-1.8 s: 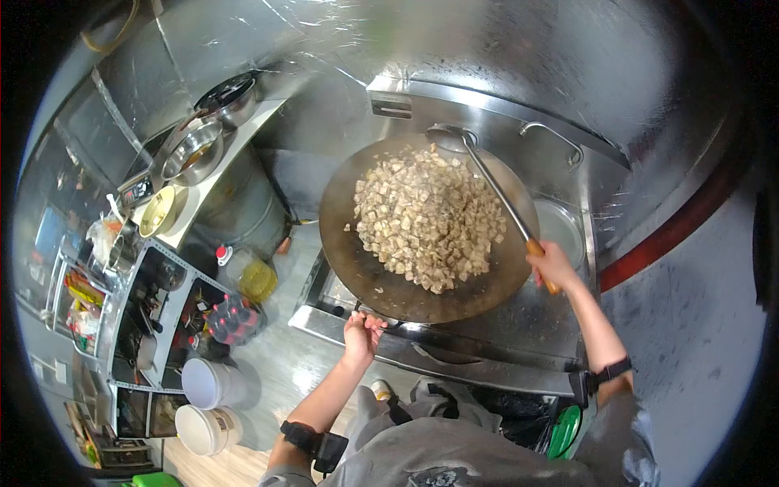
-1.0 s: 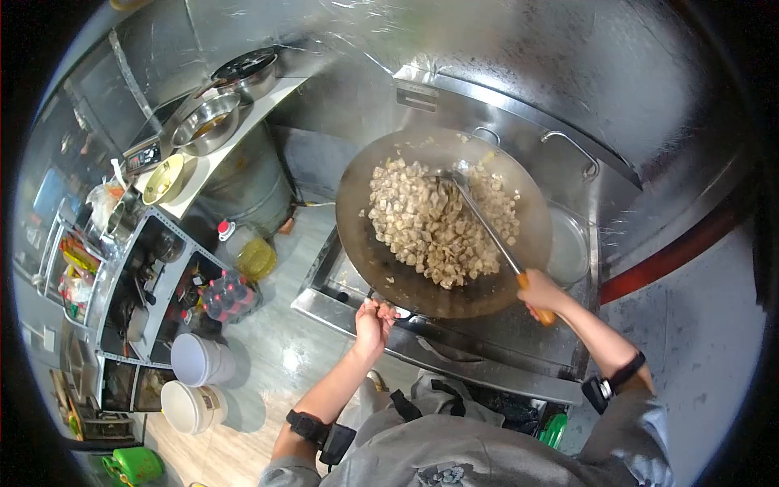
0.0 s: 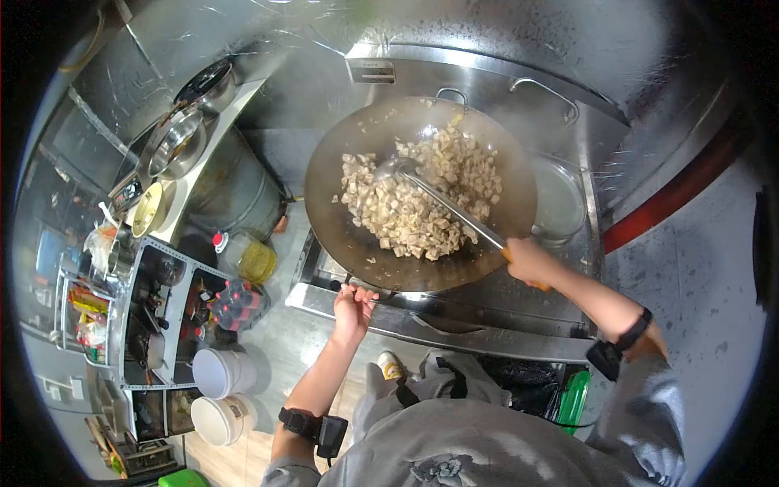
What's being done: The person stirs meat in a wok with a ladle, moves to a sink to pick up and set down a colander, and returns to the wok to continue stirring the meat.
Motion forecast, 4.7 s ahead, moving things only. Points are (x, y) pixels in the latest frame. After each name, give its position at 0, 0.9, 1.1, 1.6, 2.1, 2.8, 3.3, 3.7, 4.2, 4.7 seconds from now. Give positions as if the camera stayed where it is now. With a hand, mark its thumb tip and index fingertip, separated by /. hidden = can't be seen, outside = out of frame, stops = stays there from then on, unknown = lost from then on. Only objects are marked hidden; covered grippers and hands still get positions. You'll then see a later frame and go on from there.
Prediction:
long steel ladle with wooden grip: (453, 208) (431, 207) (458, 224) (531, 198) (563, 179) (567, 179) (526, 160) (494, 160) (450, 217) (517, 251)
large wok of diced meat: (421, 195) (420, 194) (419, 193) (413, 187) (421, 202) (423, 215) (423, 199) (409, 184) (388, 194) (390, 194)
left hand: (344, 282)/(356, 288) (344, 282)/(355, 290) (344, 281)/(356, 290) (347, 281)/(354, 289) (343, 282)/(351, 289) (355, 270)/(359, 279) (347, 278)/(354, 286) stops
right hand: (517, 266)/(516, 259) (499, 248)/(496, 240) (546, 265)/(544, 254) (593, 292)/(596, 283) (603, 262)/(612, 264) (592, 255)/(592, 259) (564, 240)/(567, 226) (534, 212)/(533, 205) (504, 298)/(507, 292) (610, 379)/(642, 363)

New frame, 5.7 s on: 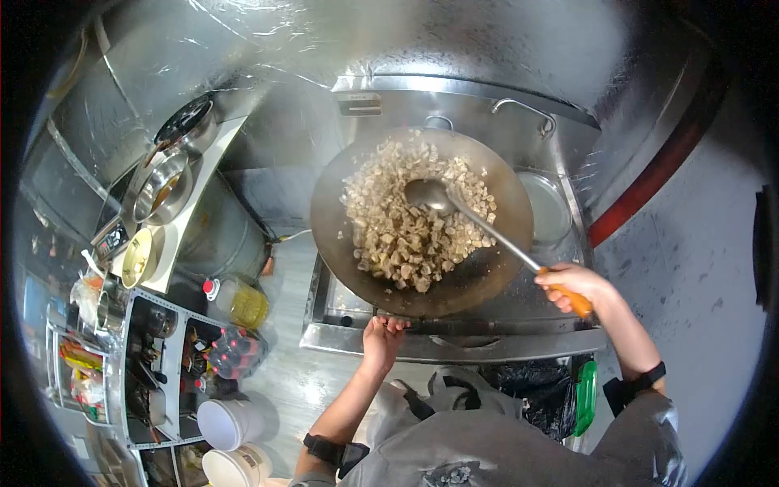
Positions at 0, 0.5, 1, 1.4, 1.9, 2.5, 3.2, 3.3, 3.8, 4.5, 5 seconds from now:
long steel ladle with wooden grip: (494, 234) (454, 204) (521, 225) (565, 204) (516, 209) (490, 230) (493, 317) (467, 291) (476, 250) (453, 296) (463, 289)
large wok of diced meat: (422, 222) (431, 222) (425, 221) (427, 214) (434, 213) (421, 226) (407, 229) (405, 228) (412, 229) (421, 221) (436, 217)
right hand: (537, 279)/(549, 283) (457, 243)/(461, 252) (602, 280)/(605, 270) (643, 212)/(639, 204) (567, 252)/(569, 250) (538, 281)/(544, 276) (558, 367)/(579, 377) (512, 330)/(536, 343) (521, 285)/(537, 300) (511, 350)/(522, 353) (516, 338)/(525, 339)

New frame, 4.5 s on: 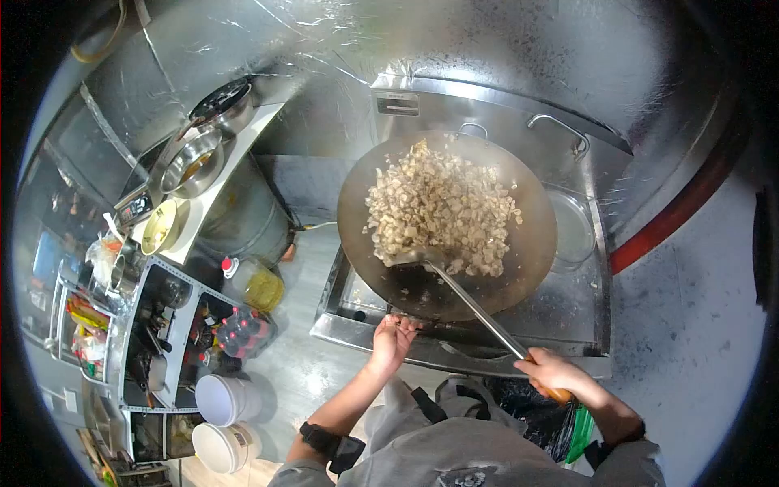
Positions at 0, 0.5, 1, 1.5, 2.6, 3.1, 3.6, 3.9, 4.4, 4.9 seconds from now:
long steel ladle with wooden grip: (469, 303) (479, 298) (479, 293) (475, 289) (474, 289) (492, 252) (467, 206) (496, 250) (456, 195) (484, 262)
large wok of diced meat: (447, 225) (462, 223) (464, 225) (462, 224) (459, 223) (457, 224) (449, 226) stops
right hand: (518, 365)/(528, 369) (525, 354)/(533, 356) (520, 360)/(529, 360) (517, 360)/(528, 361) (516, 360)/(529, 367) (536, 323)/(543, 323) (496, 255)/(498, 252) (542, 311)/(546, 306) (486, 240)/(490, 238) (551, 315)/(553, 312)

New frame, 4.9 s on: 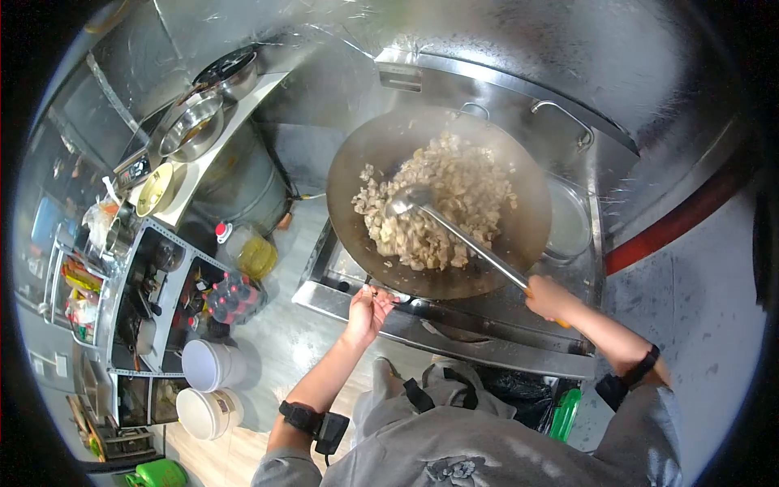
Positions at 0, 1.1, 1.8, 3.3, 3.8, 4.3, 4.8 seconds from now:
long steel ladle with wooden grip: (469, 241) (504, 233) (515, 264) (518, 258) stops
right hand: (534, 304)/(537, 301) (548, 286)/(554, 285) (530, 338)/(538, 340) (525, 335)/(533, 338) (523, 335)/(533, 337) (523, 335)/(532, 339) (535, 337)/(548, 334)

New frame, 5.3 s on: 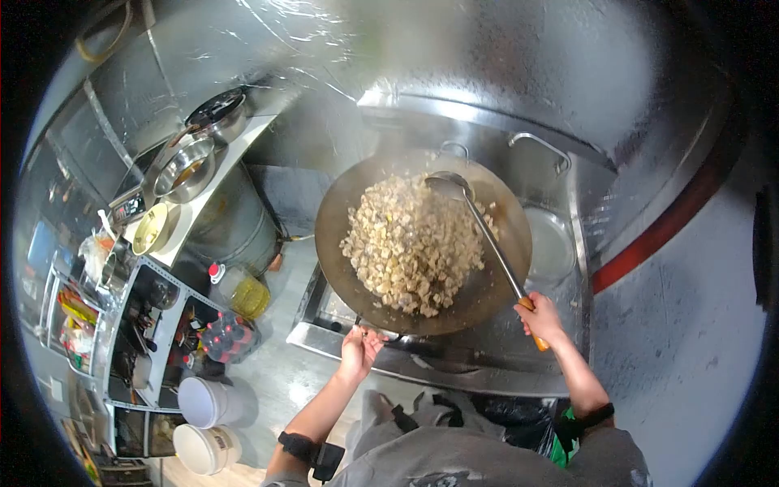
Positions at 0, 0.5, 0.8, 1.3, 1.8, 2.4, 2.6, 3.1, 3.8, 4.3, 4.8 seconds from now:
long steel ladle with wooden grip: (489, 239) (472, 213) (459, 269) (470, 294) (496, 349) (448, 271) (455, 256) (530, 277) (465, 259) (473, 196) (432, 257)
right hand: (519, 306)/(526, 309) (498, 264)/(501, 264) (483, 326)/(487, 322) (550, 367)/(549, 343) (589, 442)/(595, 427) (472, 316)/(488, 323) (475, 291)/(484, 305) (598, 332)/(614, 325) (500, 299)/(509, 301) (509, 250)/(514, 248) (477, 304)/(478, 300)

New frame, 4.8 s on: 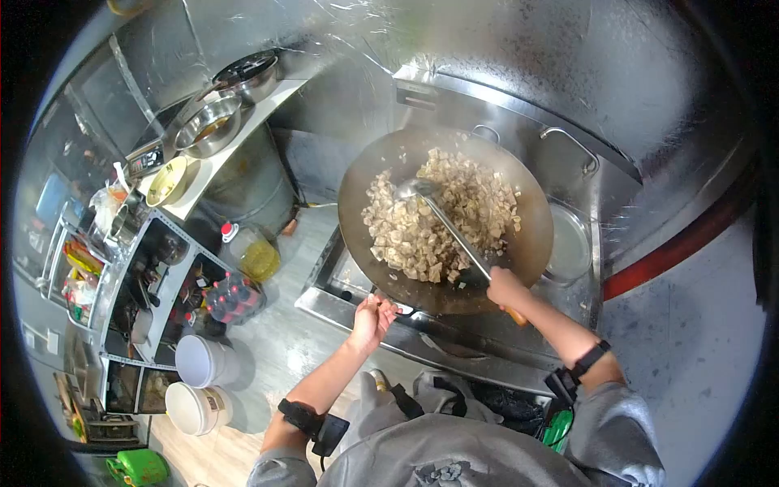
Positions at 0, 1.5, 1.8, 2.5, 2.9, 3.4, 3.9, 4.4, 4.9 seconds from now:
long steel ladle with wooden grip: (456, 235) (514, 263) (470, 202) (487, 284) (455, 226) (448, 241) (439, 245) (444, 236) (462, 273)
left hand: (374, 293)/(382, 300) (374, 292)/(379, 302) (374, 292)/(380, 302) (375, 293)/(381, 301) (367, 299)/(377, 304) (478, 247)/(483, 261) (460, 252)/(475, 265) (467, 240)/(476, 251) (489, 276)/(499, 286)
right hand: (496, 288)/(497, 285) (601, 309)/(597, 298) (513, 253)/(511, 242) (551, 335)/(552, 323) (486, 280)/(492, 277) (495, 297)/(496, 289) (496, 301)/(497, 291) (491, 291)/(493, 279) (520, 326)/(516, 300)

